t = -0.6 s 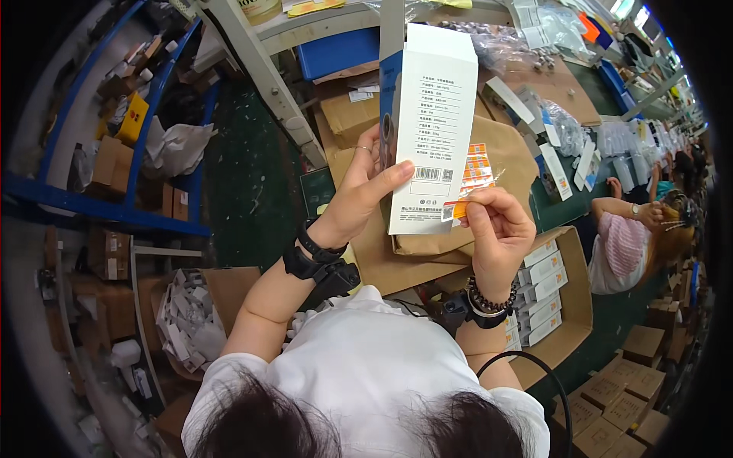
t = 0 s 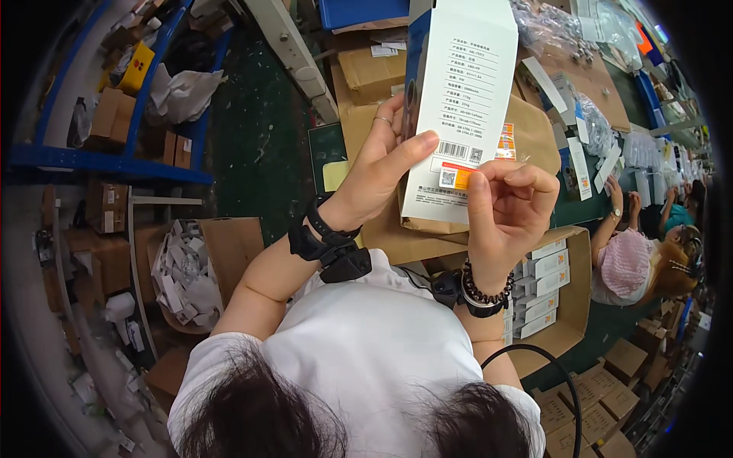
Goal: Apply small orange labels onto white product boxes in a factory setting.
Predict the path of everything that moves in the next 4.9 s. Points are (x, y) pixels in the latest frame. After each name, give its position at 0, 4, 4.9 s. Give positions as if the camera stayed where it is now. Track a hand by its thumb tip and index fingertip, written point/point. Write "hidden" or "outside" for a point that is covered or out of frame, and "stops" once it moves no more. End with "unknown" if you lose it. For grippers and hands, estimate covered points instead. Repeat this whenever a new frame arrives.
right hand: (474, 177)/(511, 175) (454, 170)/(491, 183) (454, 169)/(489, 182)

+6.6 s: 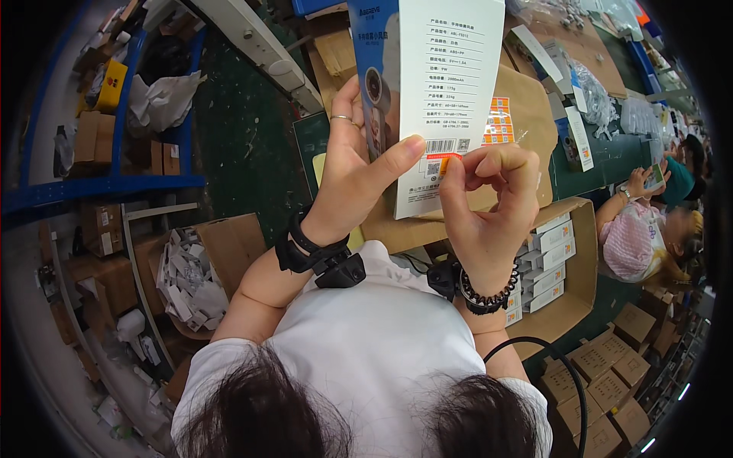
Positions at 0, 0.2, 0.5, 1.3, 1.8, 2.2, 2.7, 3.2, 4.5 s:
white and blue product box: (433, 101) (424, 99) (417, 95) (438, 134) (581, 141) (552, 146) stops
small orange label: (439, 166) (432, 161) (430, 152) (420, 181) (511, 166) (554, 161) hidden hidden hidden
left hand: (421, 143)/(378, 76) (411, 136)/(374, 78) (396, 122)/(374, 81) (416, 183)/(400, 130) (333, 188)/(339, 178) (313, 344)/(313, 348) (314, 336)/(313, 335) (312, 324)/(309, 321) (147, 286)/(168, 301)
right hand: (451, 164)/(479, 168) (467, 157)/(490, 155) (457, 141)/(481, 97) (447, 180)/(453, 145) (587, 170)/(589, 161) (561, 176)/(564, 165) (442, 319)/(436, 306) (349, 306)/(331, 297) (446, 344)/(442, 346)

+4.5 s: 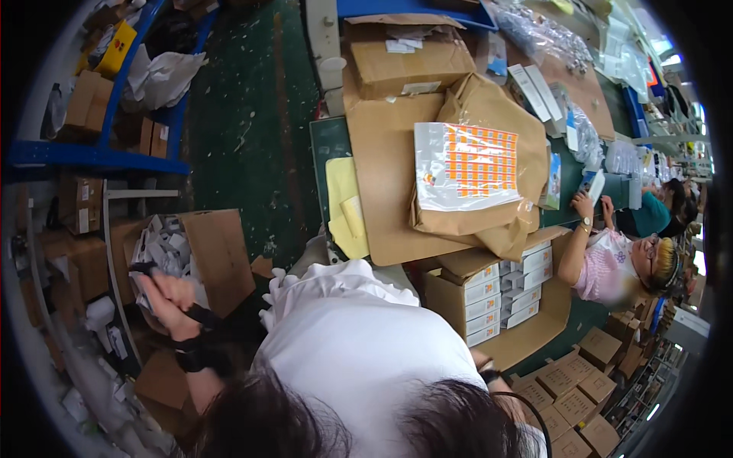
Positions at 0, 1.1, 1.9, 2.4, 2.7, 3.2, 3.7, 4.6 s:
black waist bag: (235, 330) (177, 275) (181, 262) (211, 205) (231, 209) (236, 279) (289, 286) (447, 295)
left hand: (142, 280)/(165, 300) (48, 170)/(72, 177) (27, 179)/(52, 178) (178, 255)/(131, 222) (238, 220)/(222, 199) (225, 307)/(218, 309) (238, 312)/(236, 314) (166, 233)/(173, 236)
right hand: (441, 352)/(436, 355) (424, 244)/(416, 233) (226, 216)/(222, 204) (246, 158)/(234, 153) (254, 191)/(241, 187) (424, 289)/(422, 285) (441, 366)/(443, 363) (449, 312)/(450, 301)

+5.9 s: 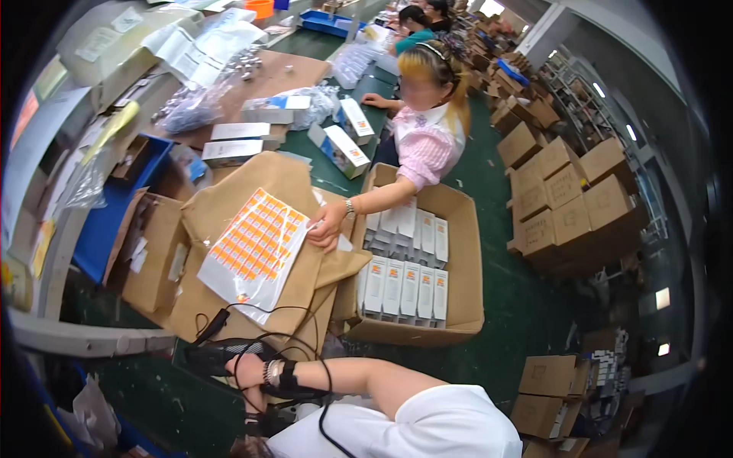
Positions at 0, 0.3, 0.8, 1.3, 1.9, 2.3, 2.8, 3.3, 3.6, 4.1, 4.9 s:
black waist bag: (227, 361) (254, 349) (252, 353) (264, 341) (240, 351) stops
sheet of orange labels: (254, 252) (254, 252) (254, 252) (254, 252) (254, 252) (292, 198) (280, 210) (272, 250) (273, 254) (269, 253) (261, 254)
left hand: (258, 372)/(255, 364) (252, 361)/(254, 355) (232, 351)/(241, 343) (249, 340)/(255, 331) (240, 375)/(247, 378) (216, 431)/(218, 423) (291, 289)/(288, 284) (258, 275)/(259, 271) (256, 282)/(261, 280) (265, 277)/(266, 271) (268, 283)/(269, 272)
right hand: (237, 377)/(233, 368) (232, 361)/(235, 364) (334, 330)/(325, 345) (422, 358)/(419, 361) (361, 268)/(354, 247) (322, 213)/(323, 201) (314, 217)/(309, 199) (317, 278)/(298, 263) (294, 251)/(283, 244) (279, 263)/(273, 255) (282, 265)/(278, 257)

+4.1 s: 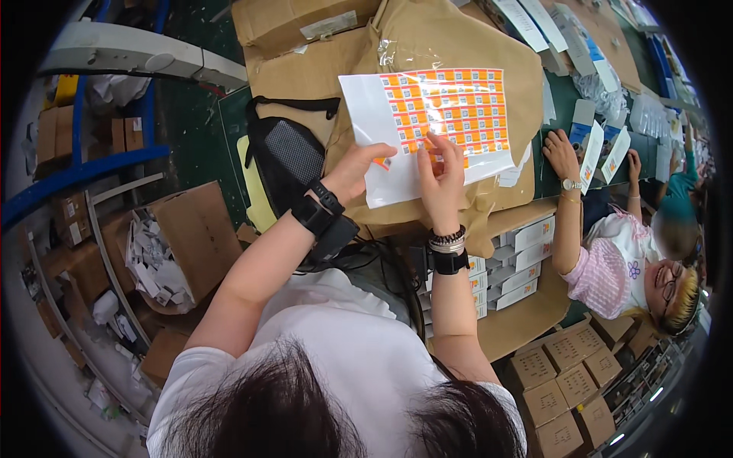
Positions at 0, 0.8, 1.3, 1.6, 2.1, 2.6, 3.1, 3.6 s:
sheet of orange labels: (427, 131) (423, 124) (434, 118) (410, 126) stops
white and blue product box: (518, 23) (518, 23) (518, 23) (518, 23) (508, 3) (418, 134) (379, 114) (392, 96)
small orange label: hidden (417, 150) hidden hidden hidden hidden (441, 205) (389, 204)
left hand: (394, 145)/(402, 137) (387, 156)/(404, 143) (374, 139)/(389, 133) (337, 140)/(344, 127) (243, 128)/(240, 110) (392, 161)/(406, 83) (366, 130)/(357, 82) (365, 129)/(327, 65)
right hand: (423, 152)/(428, 137) (423, 163)/(431, 151) (412, 174)/(417, 168) (525, 81)/(565, 58) (517, 38)/(550, 8) (485, 135)/(435, 71) (447, 224)/(460, 193) (408, 207)/(417, 194)

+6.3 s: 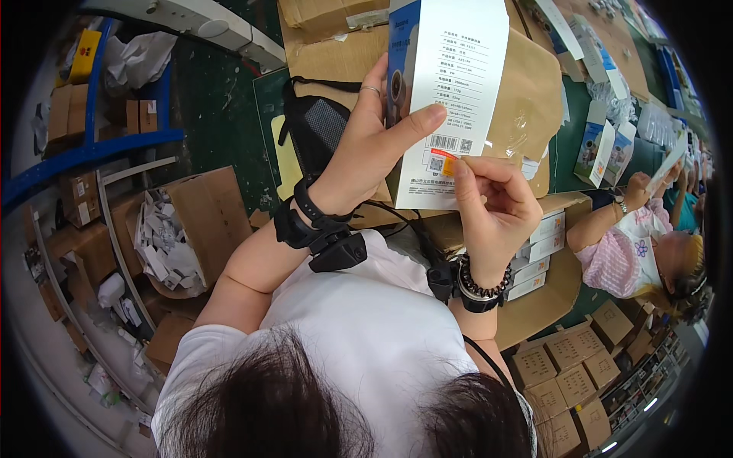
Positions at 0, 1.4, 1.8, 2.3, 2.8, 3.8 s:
white and blue product box: (449, 97) (441, 94) (444, 93) (432, 94) (452, 84) (580, 135)
small orange label: (443, 163) (441, 158) (451, 155) (437, 147) (455, 141) (582, 154)
left hand: (442, 112)/(396, 61) (442, 115)/(393, 47) (439, 105)/(394, 52) (432, 103)/(400, 69) (434, 154)/(398, 67) (329, 146)/(337, 136)
right hand: (457, 169)/(465, 163) (457, 157)/(472, 142) (469, 140)/(490, 105) (475, 136)/(464, 105) (472, 133)/(474, 100) (591, 174)/(587, 167)

